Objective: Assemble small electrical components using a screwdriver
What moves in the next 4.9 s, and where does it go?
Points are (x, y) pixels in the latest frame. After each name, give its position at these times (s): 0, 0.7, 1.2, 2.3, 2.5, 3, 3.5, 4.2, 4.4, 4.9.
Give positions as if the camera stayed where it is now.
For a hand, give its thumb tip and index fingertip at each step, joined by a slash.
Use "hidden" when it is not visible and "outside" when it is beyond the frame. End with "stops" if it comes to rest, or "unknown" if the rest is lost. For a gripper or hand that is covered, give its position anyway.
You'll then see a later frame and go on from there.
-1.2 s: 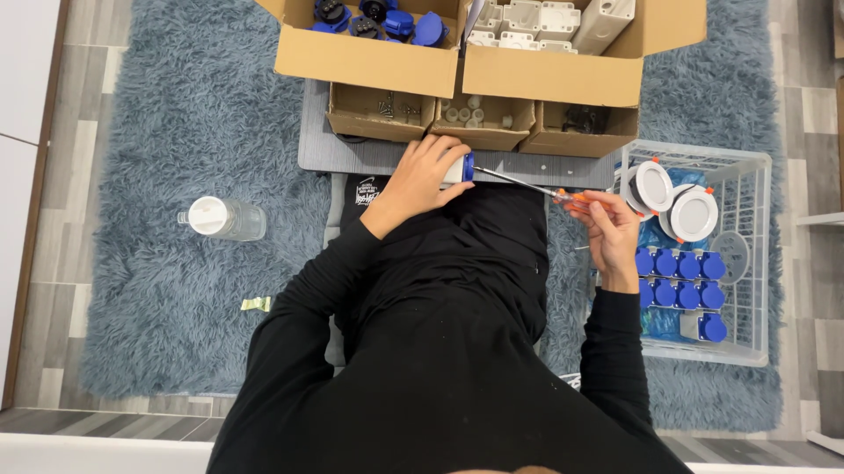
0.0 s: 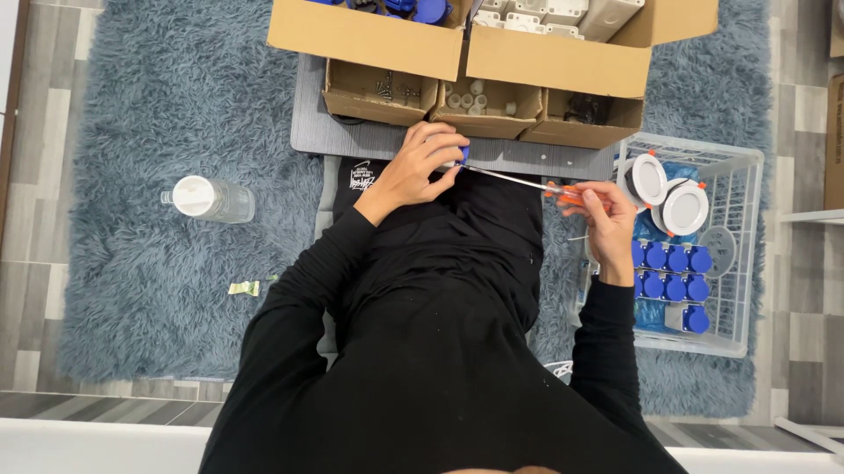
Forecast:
left hand: (461, 165)/(464, 158) (461, 165)/(467, 157) (458, 165)/(467, 158) (468, 156)/(472, 154) (432, 110)/(438, 111) (465, 171)/(468, 132) (468, 179)/(470, 154) (468, 173)/(468, 162) (465, 176)/(468, 162) (457, 178)/(464, 165)
right hand: (590, 191)/(581, 184) (576, 193)/(577, 180) (569, 191)/(569, 178) (593, 194)/(586, 186) (598, 195)/(590, 187) (598, 197)/(590, 185) (598, 193)/(586, 184) (592, 192)/(583, 186) (589, 191)/(581, 188) (569, 201)/(576, 185)

